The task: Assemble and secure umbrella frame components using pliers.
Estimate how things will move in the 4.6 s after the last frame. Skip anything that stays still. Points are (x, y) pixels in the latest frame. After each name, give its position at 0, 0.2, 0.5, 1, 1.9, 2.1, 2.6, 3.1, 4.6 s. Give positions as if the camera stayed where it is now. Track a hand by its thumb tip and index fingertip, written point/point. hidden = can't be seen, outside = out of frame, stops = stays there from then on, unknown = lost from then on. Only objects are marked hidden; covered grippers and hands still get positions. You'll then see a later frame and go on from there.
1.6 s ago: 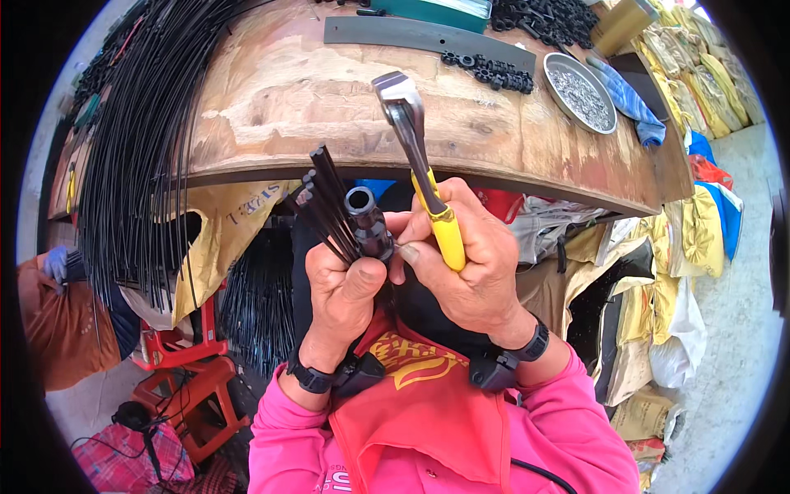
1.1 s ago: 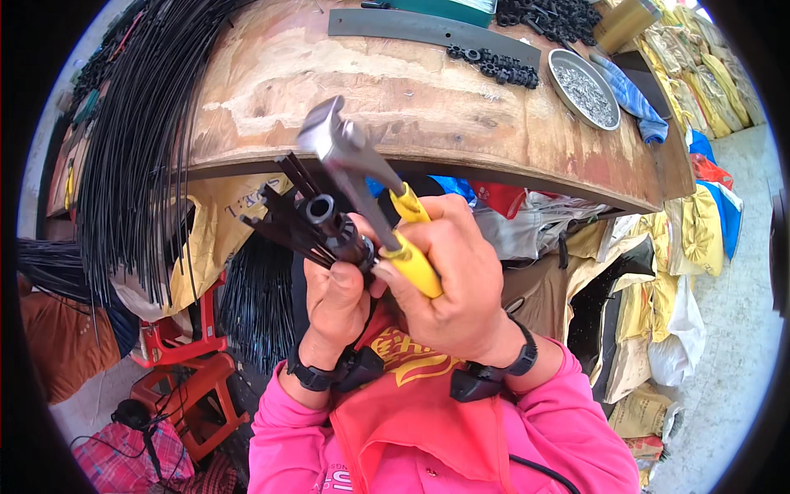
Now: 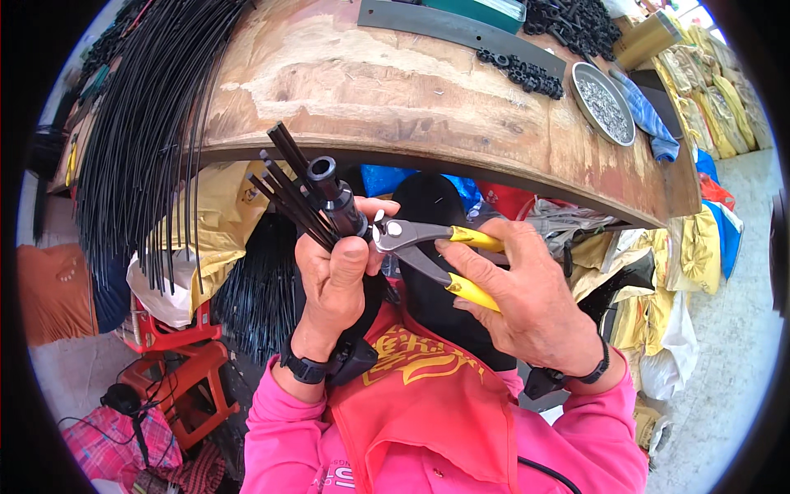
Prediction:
yellow-handled pliers: (444, 253) (452, 253) (459, 256) (457, 235) (477, 276) (457, 279) (452, 275) (489, 137) (513, 114)
black umbrella rib assembly: (318, 207) (331, 208) (345, 199) (356, 180) (384, 202) (378, 195) (372, 202) (319, 203) hidden
left hand: (357, 243)/(389, 206) (368, 246)/(398, 211) (363, 241)/(409, 212) (370, 211)/(414, 193) (383, 243)/(420, 244) (374, 233)/(419, 229) (376, 236)/(410, 236) (381, 221)/(370, 184) unknown
right hand: (469, 300)/(450, 246) (488, 299)/(470, 249) (508, 287)/(512, 276) (487, 276)/(480, 246) (499, 335)/(506, 327) (457, 334)/(470, 325) (456, 325)/(471, 315) (518, 181)/(524, 151) (451, 393)/(446, 308)

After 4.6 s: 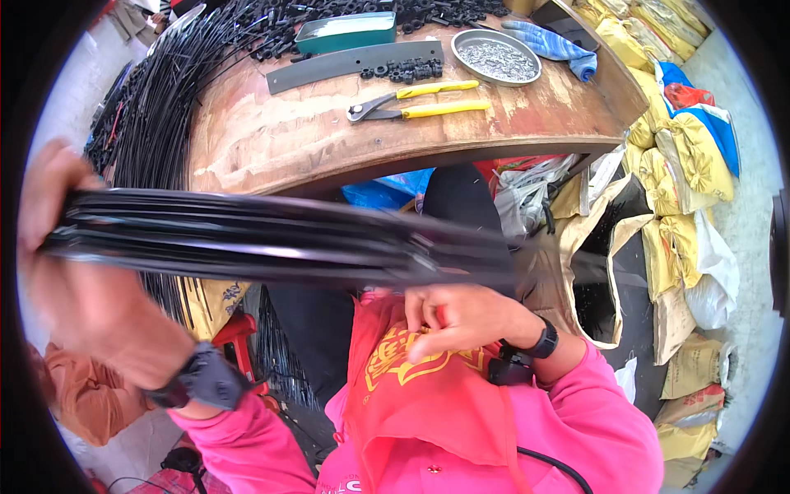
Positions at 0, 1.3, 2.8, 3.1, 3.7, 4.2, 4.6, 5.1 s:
black umbrella rib assembly: hidden (342, 231) (314, 208) (340, 215) (334, 218) (327, 221) (307, 218) (299, 219)
round black plastic notch cap: hidden hidden hidden hidden (418, 69) (325, 195) (285, 187) (277, 207)
right hand: (414, 365)/(386, 288) (358, 244)/(341, 203) (345, 233)/(339, 209) (410, 126)/(394, 120) (410, 81)/(403, 69) (329, 207)/(328, 178) (317, 232)/(320, 209) (305, 234)/(318, 224)

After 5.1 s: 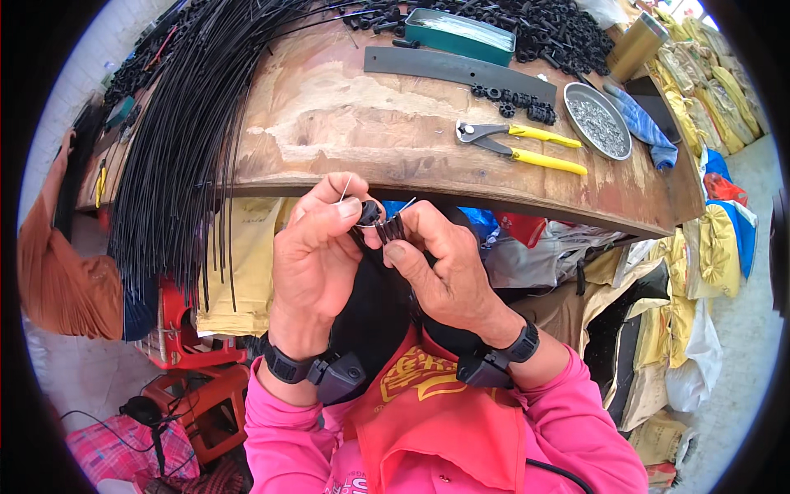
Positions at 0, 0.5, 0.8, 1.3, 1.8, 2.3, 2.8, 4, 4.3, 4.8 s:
black umbrella rib assembly: (388, 232) (379, 225) (376, 225) (377, 231) (368, 258) (374, 266) (380, 272) (498, 242) (491, 242) (490, 243)
round black plastic notch cap: (368, 212) (361, 198) (358, 203) (361, 211) (348, 237) (356, 249) (363, 253) (531, 229) (523, 237) (509, 222)
left hand: (348, 208)/(375, 183) (343, 202)/(361, 176) (335, 201)/(347, 186) (342, 214)/(351, 196) (354, 262)/(352, 223) (363, 278)/(356, 236) (362, 289)/(364, 241) (498, 253)/(493, 252) (497, 263)/(482, 260) (496, 259)/(469, 255)
right hand: (387, 248)/(402, 241) (378, 244)/(394, 237) (375, 246)/(392, 238) (378, 241)/(395, 233) (364, 274)/(383, 259) (387, 268)/(395, 278) (383, 272)/(402, 278) (510, 247)/(528, 216) (504, 255)/(518, 222) (513, 240)/(502, 191)

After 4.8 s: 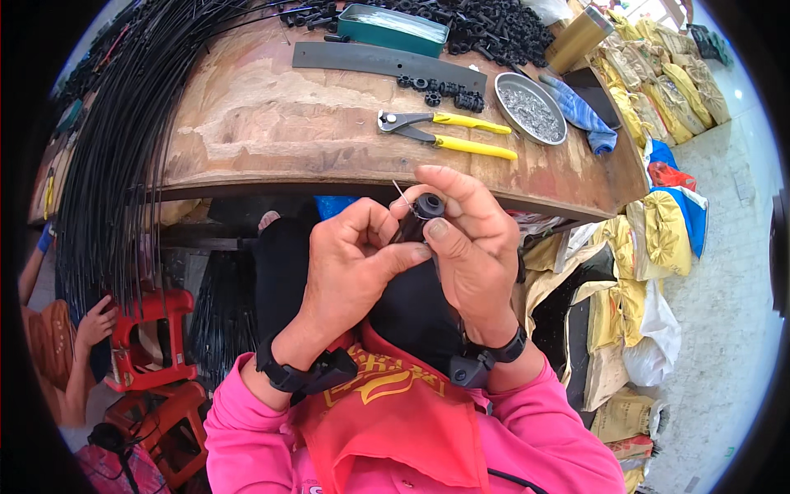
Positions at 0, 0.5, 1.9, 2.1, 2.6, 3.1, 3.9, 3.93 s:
yellow-handled pliers: (441, 133) (441, 133) (441, 133) (441, 133) (441, 133) (443, 132) (474, 112) (492, 117)
black umbrella rib assembly: (411, 230) (384, 230) (352, 229) (354, 234) (419, 262) (336, 282) (293, 283) (292, 284)
round black plastic notch cap: (428, 206) (397, 210) (352, 209) (356, 217) (422, 249) (344, 268) (289, 272) (287, 274)
left hand: (420, 247)/(392, 245) (387, 232)/(379, 245) (361, 226)/(353, 205) (364, 235)/(359, 223) (451, 280)/(417, 237) (371, 282)/(374, 260) (316, 289)/(332, 252) (313, 291)/(327, 251)
right hand: (433, 224)/(421, 176) (401, 226)/(385, 188) (367, 247)/(374, 189) (383, 225)/(387, 204) (439, 225)/(442, 236) (466, 153)/(486, 138) (490, 163)/(497, 154) (496, 167)/(499, 162)

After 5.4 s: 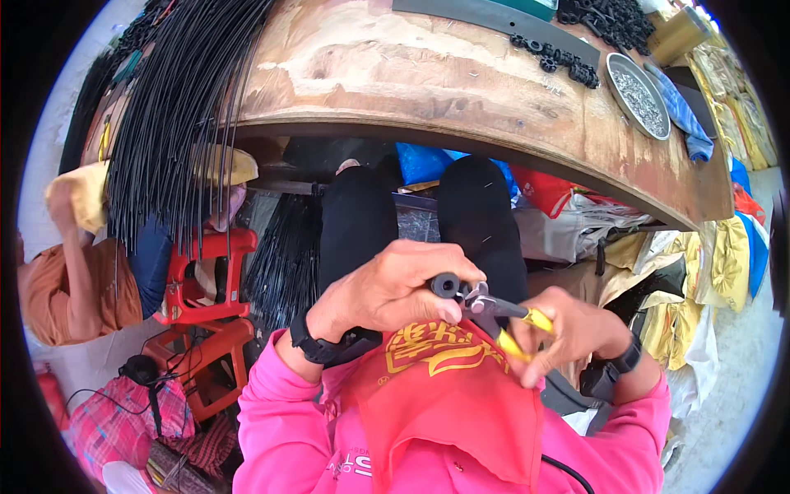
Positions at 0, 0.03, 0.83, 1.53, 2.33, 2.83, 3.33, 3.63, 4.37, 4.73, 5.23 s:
yellow-handled pliers: (509, 324) (506, 329) (476, 331) (471, 328) (457, 332) (443, 320) (448, 322) (456, 302) (633, 73) (629, 73) (618, 68)
black umbrella rib assembly: (449, 296) (449, 300) (417, 291) (407, 278) (402, 272) (392, 255) (396, 262) (396, 247) (434, 276) stops
round black plastic notch cap: (446, 285) (446, 290) (414, 279) (400, 263) (396, 259) (388, 242) (391, 248) (391, 234) (429, 253) (435, 258) (430, 252)
left hand: (459, 324)/(478, 274) (460, 332)/(481, 277) (424, 329)/(454, 270) (393, 301)/(447, 261) (389, 290)/(439, 267) (367, 266)/(431, 245) (374, 276)/(437, 254) (373, 255)/(441, 228) (442, 268)/(462, 251) (444, 280)/(467, 253) (439, 273)/(464, 250)
right hand: (518, 366)/(531, 341) (520, 377)/(527, 352) (485, 376)/(479, 351) (506, 340)/(488, 357) (495, 348)/(474, 379) (480, 342)/(450, 361) (475, 351)/(458, 361) (483, 340)/(468, 343) (646, 103)/(645, 98) (641, 104)/(644, 99) (631, 100)/(632, 96)

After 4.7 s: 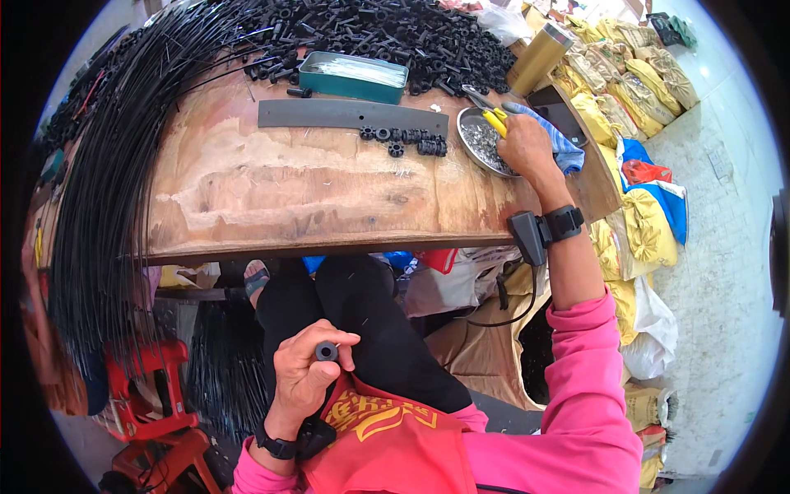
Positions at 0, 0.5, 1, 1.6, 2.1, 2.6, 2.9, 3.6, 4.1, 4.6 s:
yellow-handled pliers: (490, 115) (477, 115) (518, 94) (346, 237) (336, 246) (311, 282) (302, 275) (341, 341) (382, 352) (375, 362)
black umbrella rib assembly: (333, 368) (330, 367) (317, 350) (317, 350) (319, 357) (298, 356) (288, 363) (279, 357) (304, 354) (298, 359)
round black plastic notch cap: (326, 352) (321, 348) (306, 335) (301, 324) (304, 332) (286, 340) (279, 350) (256, 337) (298, 337) (279, 331)
left hand: (335, 370)/(355, 339) (328, 365)/(352, 337) (307, 355)/(337, 315) (295, 346)/(326, 285) (297, 354)/(329, 295) (281, 363)/(304, 308) (254, 363)/(313, 313) (246, 351)/(290, 315) (300, 344)/(328, 327) (274, 349)/(318, 330)
right hand: (506, 140)/(509, 134) (494, 142)/(495, 136) (508, 129)/(511, 130) (334, 326)/(332, 312) (329, 331)/(332, 315) (311, 343)/(313, 328) (299, 356)/(327, 308) (380, 363)/(340, 335) (407, 380)/(404, 367) (393, 400)/(371, 381)

